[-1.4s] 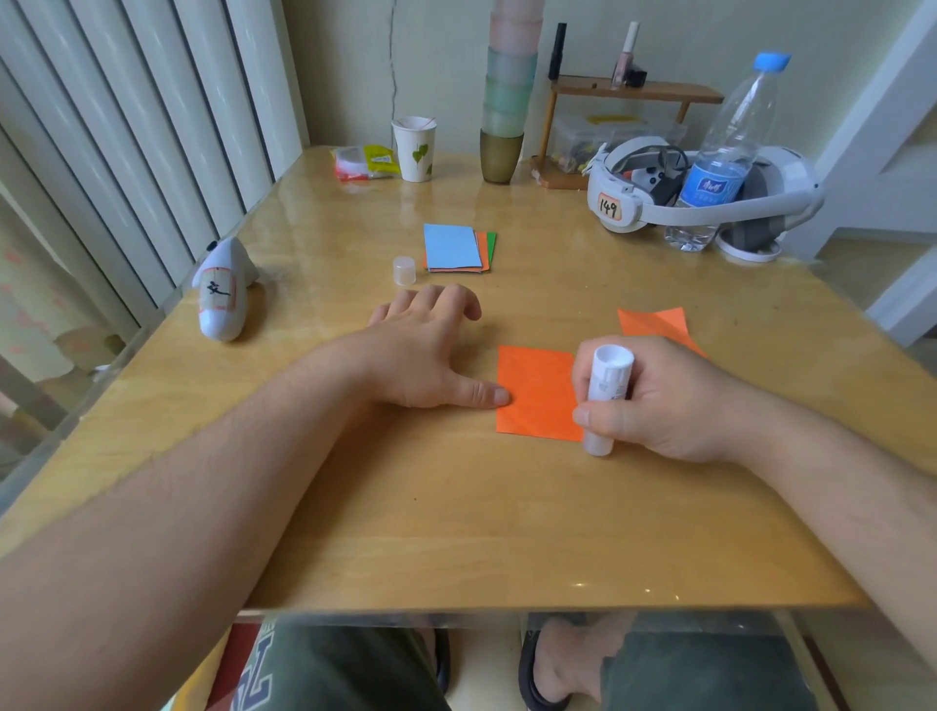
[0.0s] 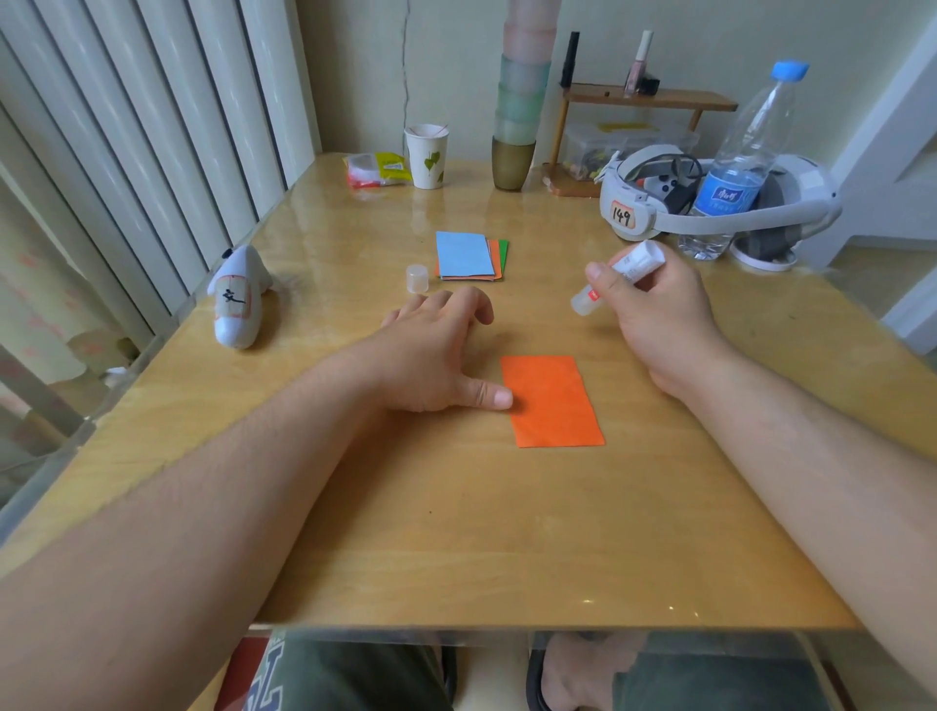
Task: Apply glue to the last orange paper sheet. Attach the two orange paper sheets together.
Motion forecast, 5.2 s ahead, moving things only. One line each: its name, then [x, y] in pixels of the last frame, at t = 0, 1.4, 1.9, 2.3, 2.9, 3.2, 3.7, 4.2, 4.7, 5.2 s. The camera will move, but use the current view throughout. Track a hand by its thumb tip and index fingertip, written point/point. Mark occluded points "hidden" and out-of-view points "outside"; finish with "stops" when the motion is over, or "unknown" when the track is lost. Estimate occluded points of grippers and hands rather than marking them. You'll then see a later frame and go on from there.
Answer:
white glue stick: [619, 277] [453, 278] [454, 276] stops
orange paper sheet: hidden hidden [656, 356] [668, 342] [572, 282] [562, 299] [571, 322] [565, 362] [564, 381] [564, 382]
left hand: [517, 400]/[487, 328] [464, 292]/[445, 303] [535, 326]/[541, 279] [534, 321]/[550, 272] [555, 295]/[559, 281] [545, 310]/[546, 264] [538, 368]/[550, 287] [535, 407]/[550, 374] [539, 423]/[542, 382] [536, 434]/[529, 386]
right hand: [592, 264]/[607, 270] [616, 313]/[610, 302] [621, 325]/[622, 310] [663, 310]/[655, 281] [583, 251]/[595, 219] [573, 328]/[601, 207] [580, 354]/[577, 301] [573, 399]/[557, 333] [577, 427]/[548, 354] [571, 430]/[546, 358]

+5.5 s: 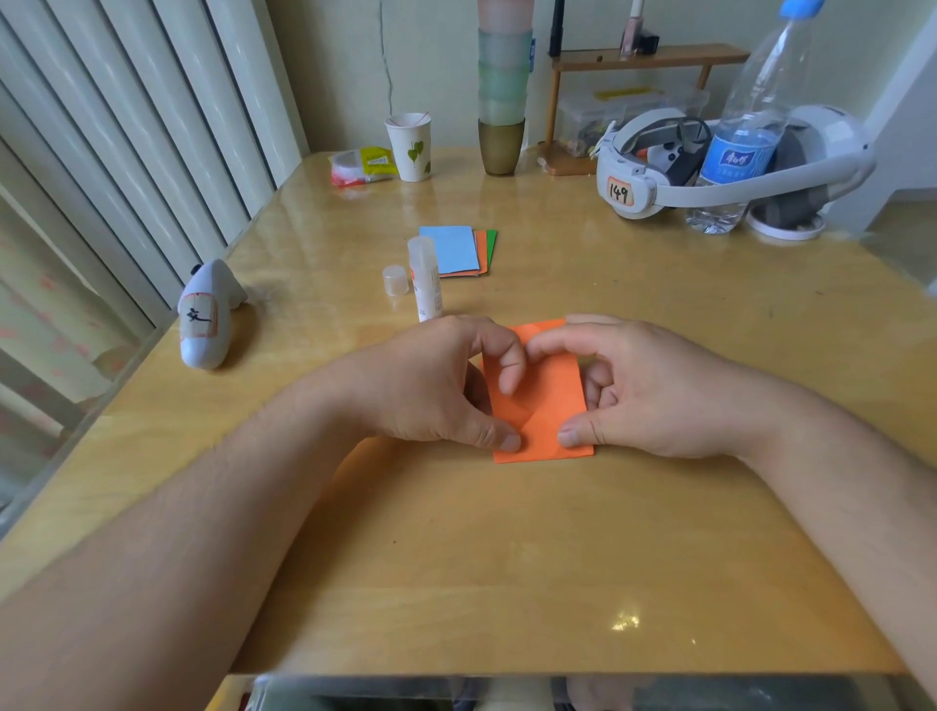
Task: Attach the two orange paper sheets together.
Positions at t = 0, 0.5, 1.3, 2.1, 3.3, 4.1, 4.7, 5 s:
left hand: [516, 448]/[504, 394] [516, 451]/[503, 397] [527, 450]/[524, 370] [518, 450]/[518, 391] [527, 443]/[533, 397] [526, 431]/[504, 395] [520, 426]/[492, 402] [534, 422]/[518, 395]
right hand: [555, 443]/[520, 361] [555, 451]/[519, 368] [558, 448]/[525, 361] [552, 464]/[545, 388] [534, 451]/[553, 406] [537, 434]/[556, 408] [542, 417]/[556, 401] [531, 418]/[545, 404]

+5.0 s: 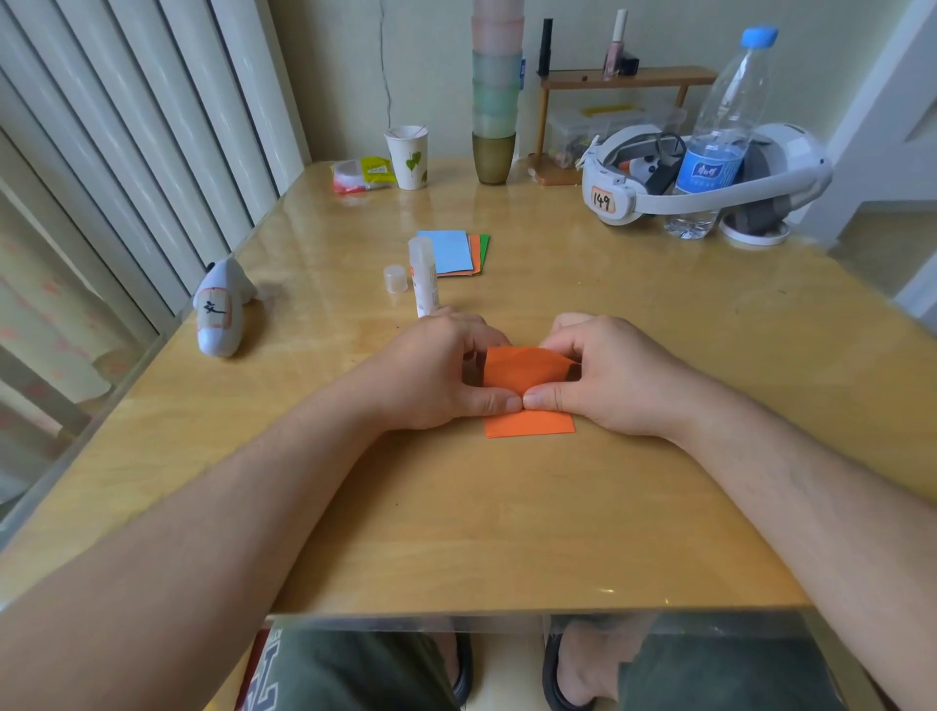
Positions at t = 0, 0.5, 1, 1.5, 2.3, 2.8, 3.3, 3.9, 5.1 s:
left hand: [522, 402]/[508, 379] [504, 399]/[489, 384] [512, 395]/[518, 377] [499, 392]/[513, 374] [494, 386]/[514, 370] [512, 381]/[519, 368] [492, 377]/[515, 365] [517, 370]/[513, 359] [504, 356]/[497, 347]
right hand: [520, 400]/[532, 385] [526, 401]/[556, 382] [519, 397]/[545, 383] [532, 396]/[557, 378] [534, 386]/[530, 365] [522, 385]/[530, 374] [546, 377]/[525, 370] [519, 374]/[524, 365] [530, 358]/[533, 352]

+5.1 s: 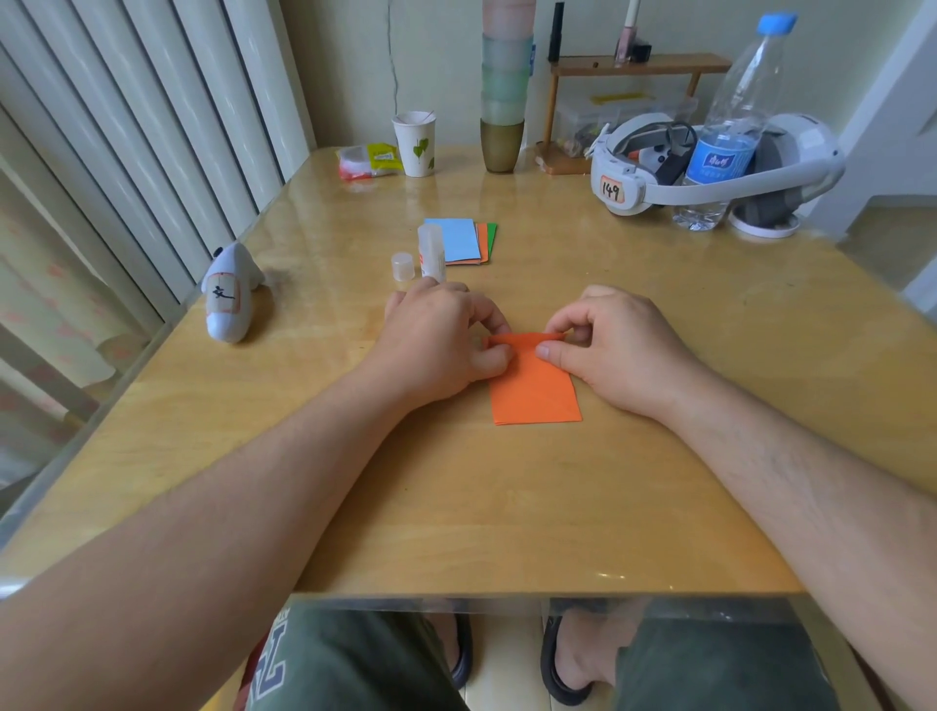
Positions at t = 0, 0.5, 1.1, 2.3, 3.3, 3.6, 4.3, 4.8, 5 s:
left hand: [512, 345]/[506, 336] [518, 344]/[506, 332] [505, 344]/[504, 336] [507, 336]/[513, 325] [516, 328]/[512, 322] [513, 324]/[506, 321] [501, 313]/[509, 313] [534, 367]/[536, 349] [540, 389]/[537, 350]
right hand: [537, 348]/[541, 341] [512, 350]/[533, 339] [527, 348]/[539, 340] [539, 341]/[535, 338] [520, 332]/[534, 334] [523, 330]/[535, 330] [564, 307]/[549, 311] [549, 365]/[562, 348] [557, 394]/[568, 360]

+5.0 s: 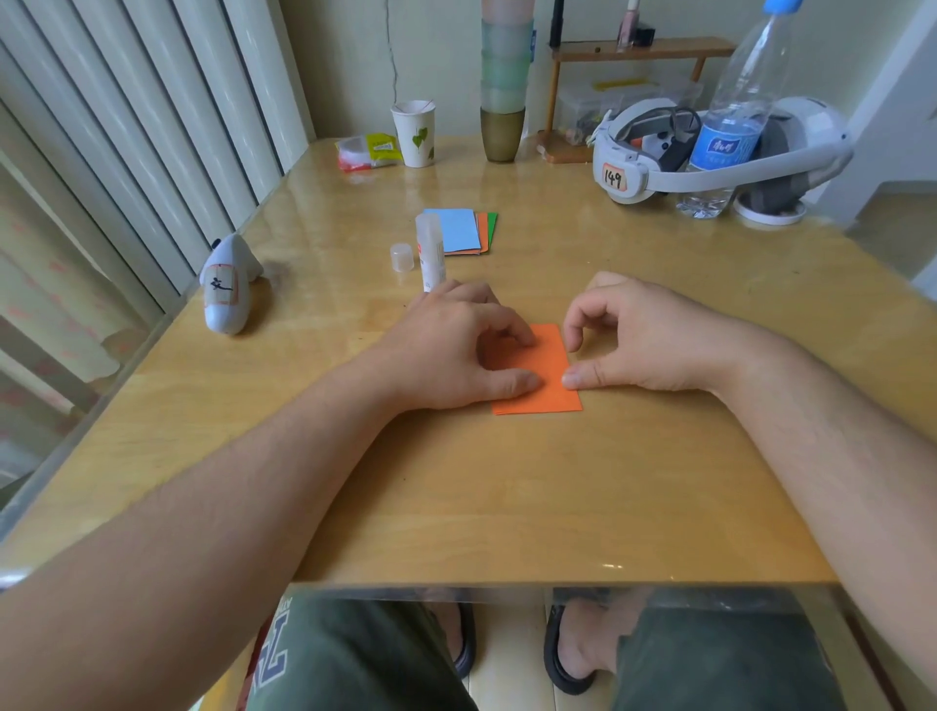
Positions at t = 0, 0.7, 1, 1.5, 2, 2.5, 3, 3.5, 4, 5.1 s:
left hand: [539, 378]/[537, 339] [527, 402]/[503, 307] [528, 403]/[503, 310] [509, 395]/[499, 317] [498, 390]/[496, 309] [499, 388]/[481, 304] [498, 388]/[482, 304] [501, 417]/[496, 304] [508, 407]/[479, 293] [496, 411]/[510, 397]
right hand: [557, 384]/[567, 350] [527, 358]/[568, 328] [522, 320]/[572, 310] [521, 346]/[566, 333] [519, 395]/[589, 364] [499, 354]/[563, 324] [481, 347]/[546, 335] [495, 402]/[545, 365] [485, 382]/[551, 343] [516, 301]/[544, 314]

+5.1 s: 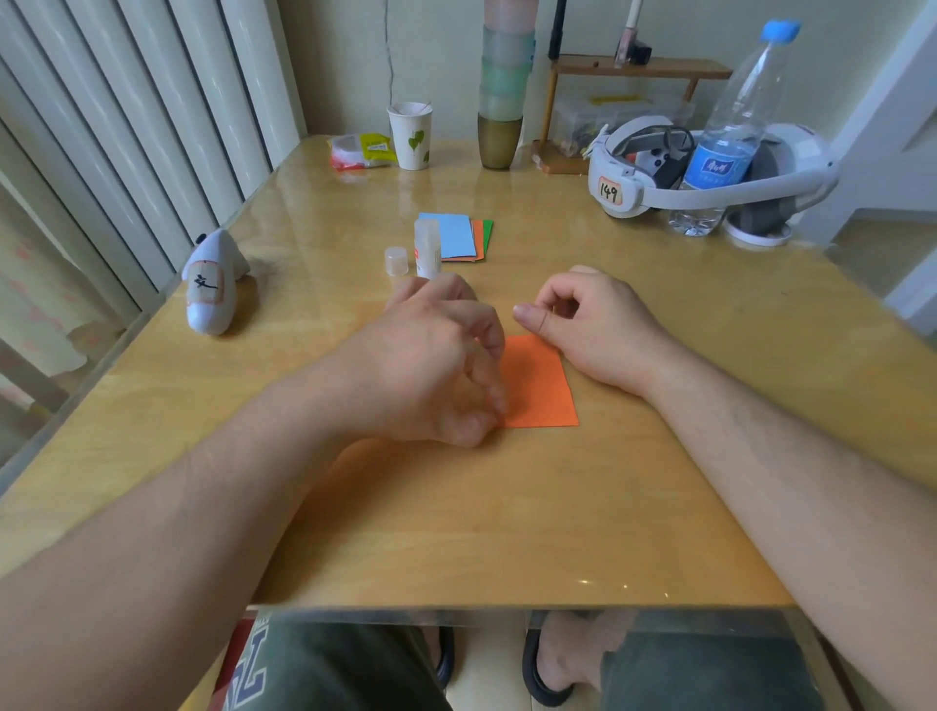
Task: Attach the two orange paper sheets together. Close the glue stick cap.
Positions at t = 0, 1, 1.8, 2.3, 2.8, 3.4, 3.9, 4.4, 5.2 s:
white glue stick: [427, 254] [427, 254] [427, 254] [427, 254] [427, 254] [427, 254] [427, 254] [435, 235] [528, 209]
orange paper sheet: hidden hidden [522, 384] [538, 353] [500, 172] [448, 194] [451, 227] hidden hidden
orange paper sheet: [534, 381] [534, 381] [522, 383] [540, 350] [503, 157] [447, 184] [450, 221] [455, 203] [455, 203]
left hand: [494, 424]/[507, 409] [476, 351]/[495, 340] [505, 387]/[506, 299] [506, 329]/[500, 309] [472, 221]/[471, 239] [430, 207]/[413, 195] [424, 224]/[432, 231] [375, 230]/[409, 208] [519, 186]/[539, 206]
right hand: [514, 311]/[541, 325] [557, 328]/[544, 337] [515, 360]/[536, 347] [544, 256]/[548, 287] [543, 124]/[547, 224] [481, 203]/[476, 197] [468, 232]/[458, 242] [422, 262]/[430, 261] [566, 214]/[521, 275]

